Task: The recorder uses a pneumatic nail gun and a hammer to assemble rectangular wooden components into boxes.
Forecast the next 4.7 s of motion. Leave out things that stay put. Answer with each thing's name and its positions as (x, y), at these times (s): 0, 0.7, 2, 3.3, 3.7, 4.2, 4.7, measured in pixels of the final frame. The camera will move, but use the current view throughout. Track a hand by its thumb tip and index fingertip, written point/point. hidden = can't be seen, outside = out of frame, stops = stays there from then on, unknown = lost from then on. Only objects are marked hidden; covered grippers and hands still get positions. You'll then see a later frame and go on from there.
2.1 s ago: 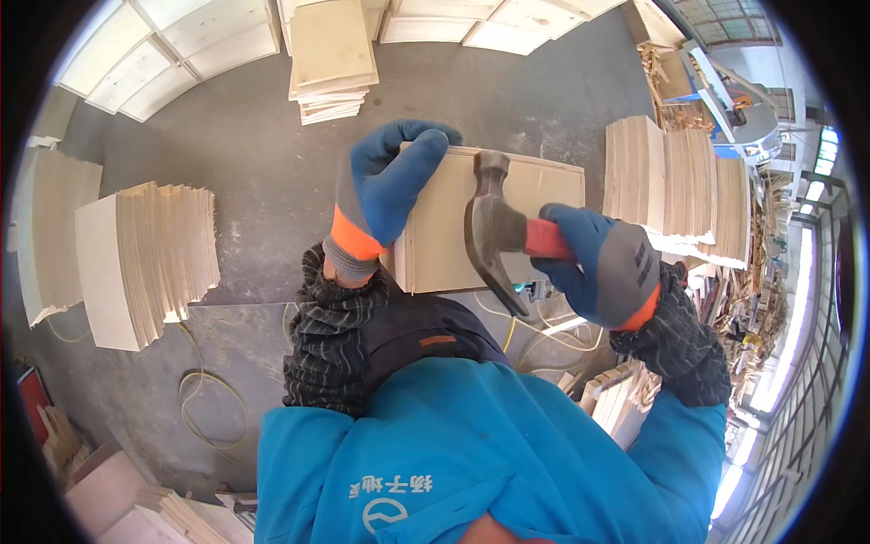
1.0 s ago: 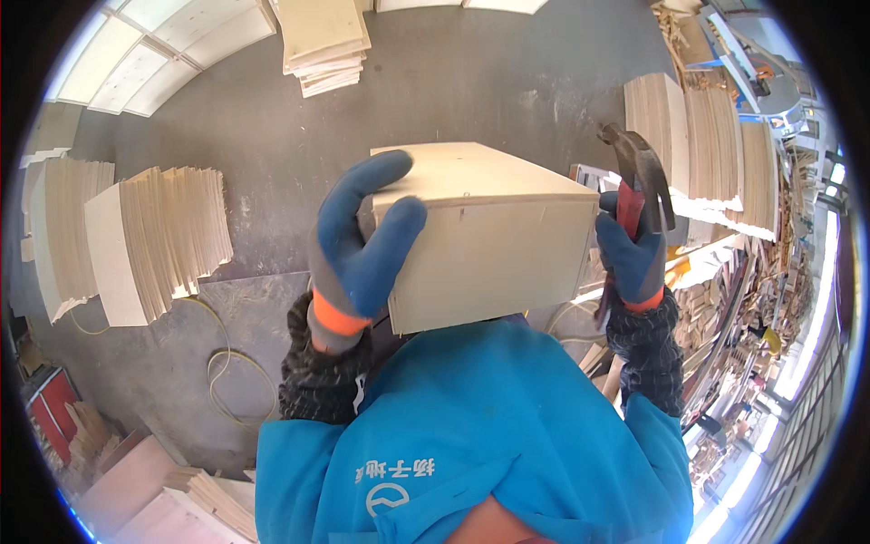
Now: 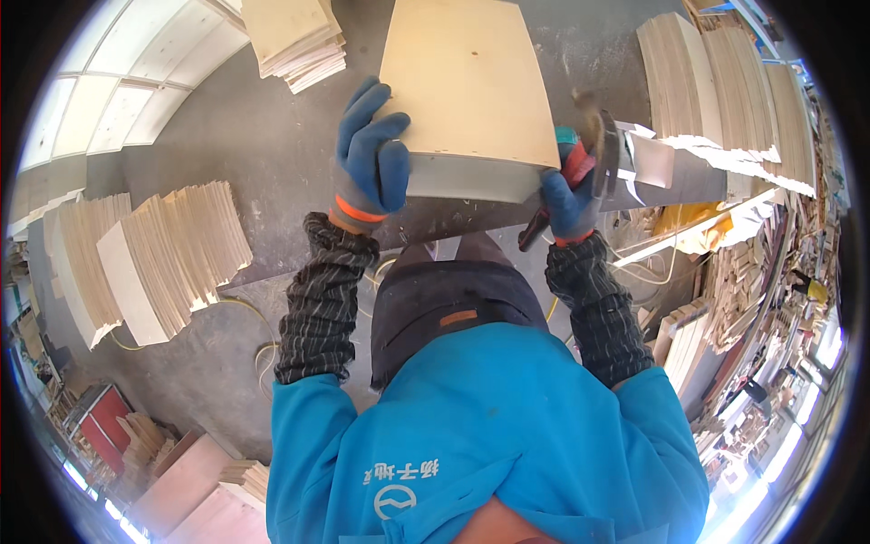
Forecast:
red-handled claw hammer: (576, 166) (506, 179) (476, 183) (498, 191) (501, 185) (515, 195) (526, 203)
left hand: (394, 136)/(401, 114) (407, 136)/(393, 107) (433, 135)/(442, 109) (424, 108)/(415, 86) stops
right hand: (545, 172)/(550, 143) (487, 190)/(498, 185) (460, 197)/(481, 160) (521, 201)/(489, 172) (511, 200)/(499, 175) (514, 209)/(504, 176) (517, 213)/(522, 188)

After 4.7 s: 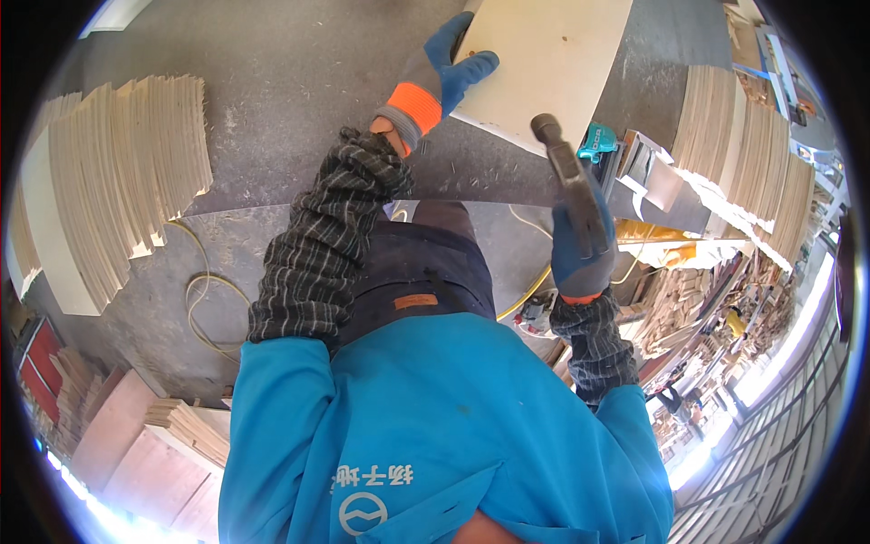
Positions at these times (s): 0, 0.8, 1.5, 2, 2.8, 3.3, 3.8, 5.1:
light plywood box: (541, 65) (546, 87) (599, 233) (612, 282) (619, 278) (622, 280) (622, 279) (613, 302)
red-handled claw hammer: (576, 197) (621, 170) (713, 202) (629, 317) (616, 330) (618, 333) (640, 308) (605, 358)
left hand: (499, 58)/(486, 22) (474, 46)/(483, 28) (576, 223)/(512, 97) (556, 236)/(570, 111) (558, 229)/(573, 137) (558, 231)/(574, 132) (559, 229)/(576, 134) (534, 253)/(601, 209)
right hand: (563, 204)/(578, 180) (599, 170)/(599, 170) (698, 217)/(687, 214) (629, 337)/(669, 285) (618, 353)/(648, 299) (620, 354)/(659, 291) (633, 337)/(682, 272) (608, 376)/(642, 316)

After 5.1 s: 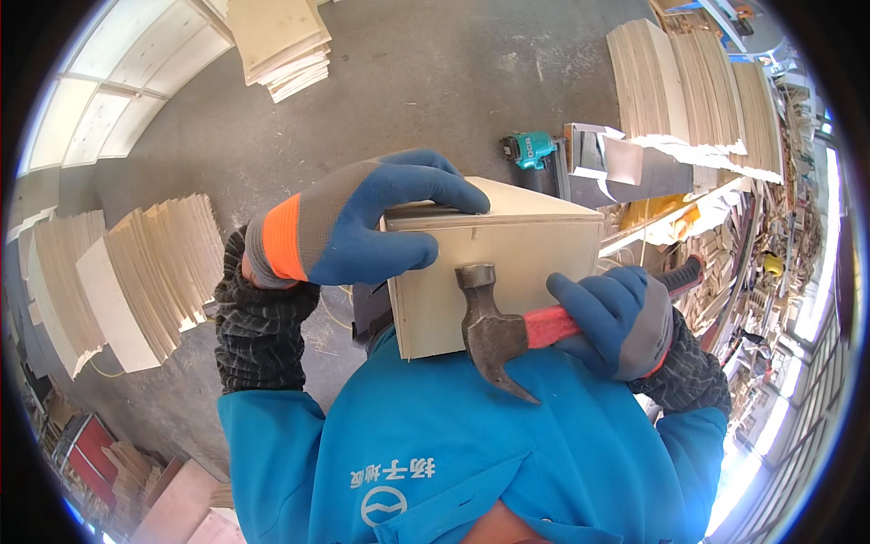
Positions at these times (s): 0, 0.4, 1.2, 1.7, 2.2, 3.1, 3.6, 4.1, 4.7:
light plywood box: (492, 269) (484, 269) (471, 272) (467, 282) (470, 285) (465, 278) (462, 281) (474, 270) (469, 267)
red-handled claw hammer: (546, 326) (574, 303) (596, 207) (553, 221) (559, 218) (555, 198) (564, 216) (642, 184) (607, 284)
left hand: (417, 255)/(473, 206) (422, 249)/(474, 209) (422, 228)/(461, 201) (429, 222)/(463, 195) (426, 230)/(462, 208) stops
right hand: (564, 344)/(562, 278) (572, 327)/(574, 263) (600, 270)/(557, 258) (555, 274)/(531, 279) (558, 268)/(545, 278) (565, 256)/(552, 270) (565, 267)/(548, 267) (646, 247)/(585, 217) (602, 264)/(585, 212)

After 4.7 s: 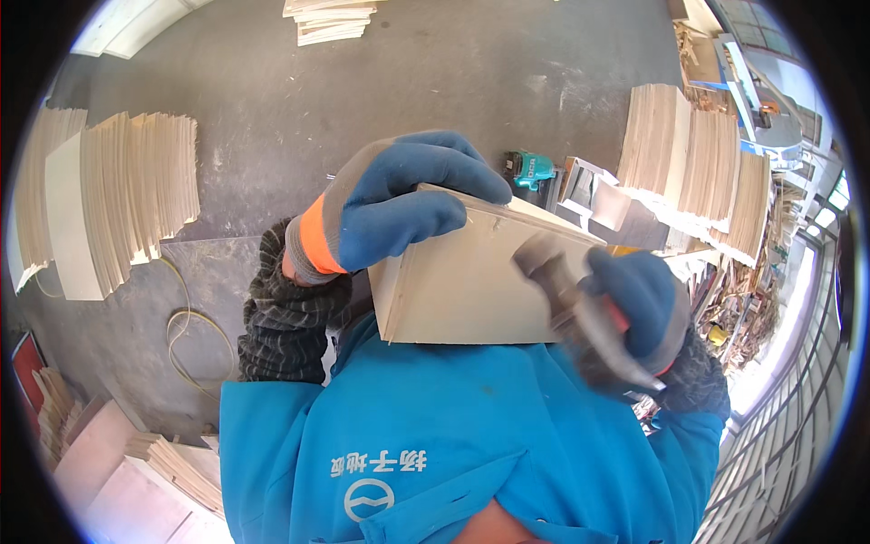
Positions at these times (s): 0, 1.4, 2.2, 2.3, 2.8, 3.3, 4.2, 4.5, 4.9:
light plywood box: (478, 272) (495, 272) (498, 275) (498, 273) (497, 273) (492, 282) (525, 144) (471, 101) (474, 115)
red-handled claw hammer: (598, 320) (518, 342) (539, 322) (551, 319) (563, 280) (566, 287) (629, 217) (558, 185) (550, 218)
left hand: (442, 226)/(492, 201) (447, 221)/(497, 196) (451, 221)/(496, 198) (455, 220)/(497, 198) (455, 212)/(497, 194) (451, 221)/(490, 204) (492, 212)/(504, 161) (433, 172)/(433, 148) (435, 171)/(442, 144)
right hand: (594, 299)/(599, 249) (525, 359)/(532, 311) (532, 355)/(544, 303) (539, 344)/(555, 290) (551, 310)/(571, 279) (559, 317)/(577, 271) (621, 220)/(606, 195) (555, 175)/(548, 157) (540, 217)/(529, 196)

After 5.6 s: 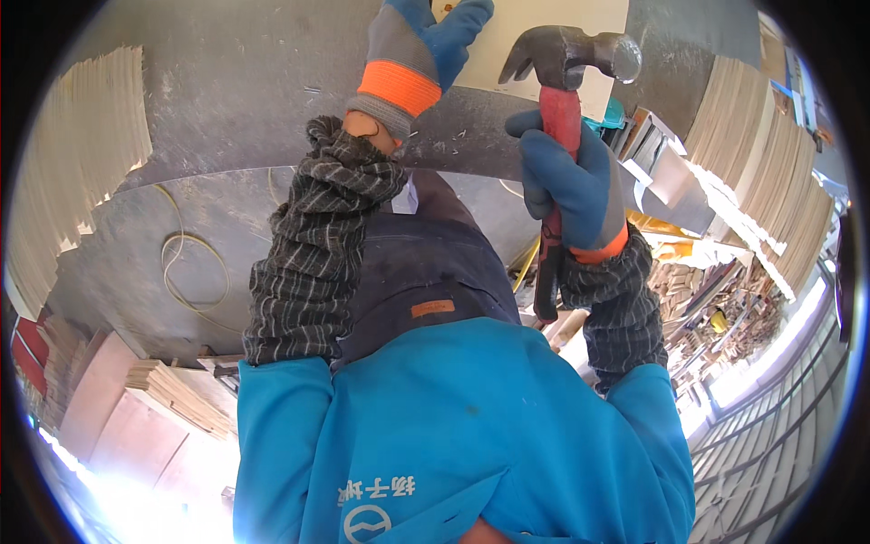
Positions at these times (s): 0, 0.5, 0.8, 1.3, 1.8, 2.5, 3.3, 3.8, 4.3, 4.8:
light plywood box: (537, 41) (541, 44) (544, 37) (547, 33) (537, 21) (535, 21) (545, 31) stops
red-handled claw hammer: (560, 129) (547, 130) (558, 119) (549, 118) (630, 166) (561, 113) (512, 120) (538, 121) (628, 188) (521, 86)
right hand: (538, 136)/(516, 134) (516, 134)/(513, 146) (530, 123)/(533, 140) (522, 138)/(523, 136) (609, 185)/(605, 195) (537, 141)/(527, 137) (482, 136)/(491, 160) (529, 120)/(513, 136) (605, 190)/(589, 192) (506, 105)/(534, 106)

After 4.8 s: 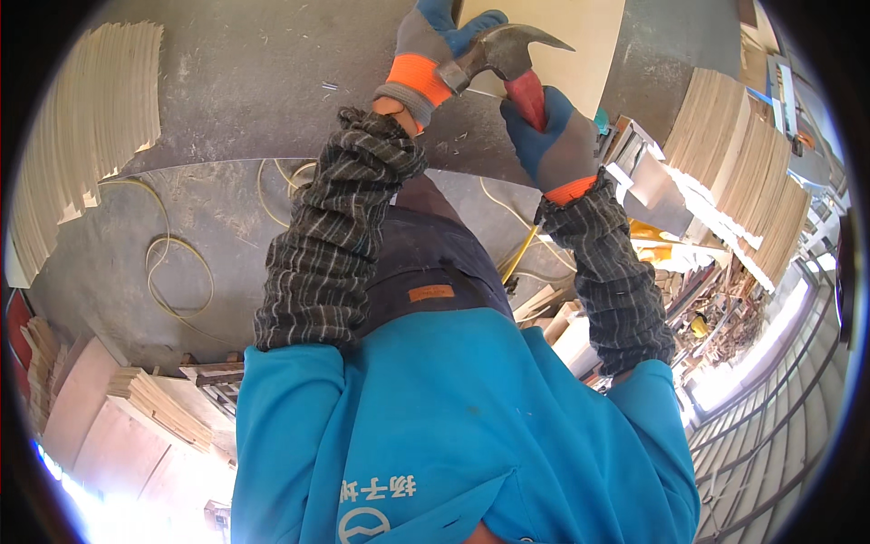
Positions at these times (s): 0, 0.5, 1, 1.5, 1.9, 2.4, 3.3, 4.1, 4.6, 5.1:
light plywood box: (544, 41) (544, 38) (541, 43) (533, 44) (547, 37) outside (471, 15) (490, 4) (480, 4) (482, 8)
red-handled claw hammer: (523, 92) (517, 88) (492, 84) (699, 121) (671, 163) (655, 128) (695, 140) stops
teal pneumatic nail gun: (598, 131) (598, 131) (598, 131) (598, 131) (598, 131) (598, 131) (598, 131) (598, 131) (604, 148) (597, 137)
left hand: (503, 15)/outside (504, 15)/outside (494, 22)/outside (496, 17)/outside (491, 97)/(500, 26) (465, 80)/(480, 27) outside (548, 31)/outside (541, 100)/(580, 92) (545, 101)/(587, 94)
right hand: (509, 109)/(532, 111) (512, 106)/(534, 102) (500, 112)/(518, 97) (676, 91)/(675, 98) (646, 128)/(643, 133) (629, 88)/(626, 94) (430, 161)/(463, 115) (403, 128)/(433, 95) (556, 164)/(590, 152) (555, 153)/(587, 140)

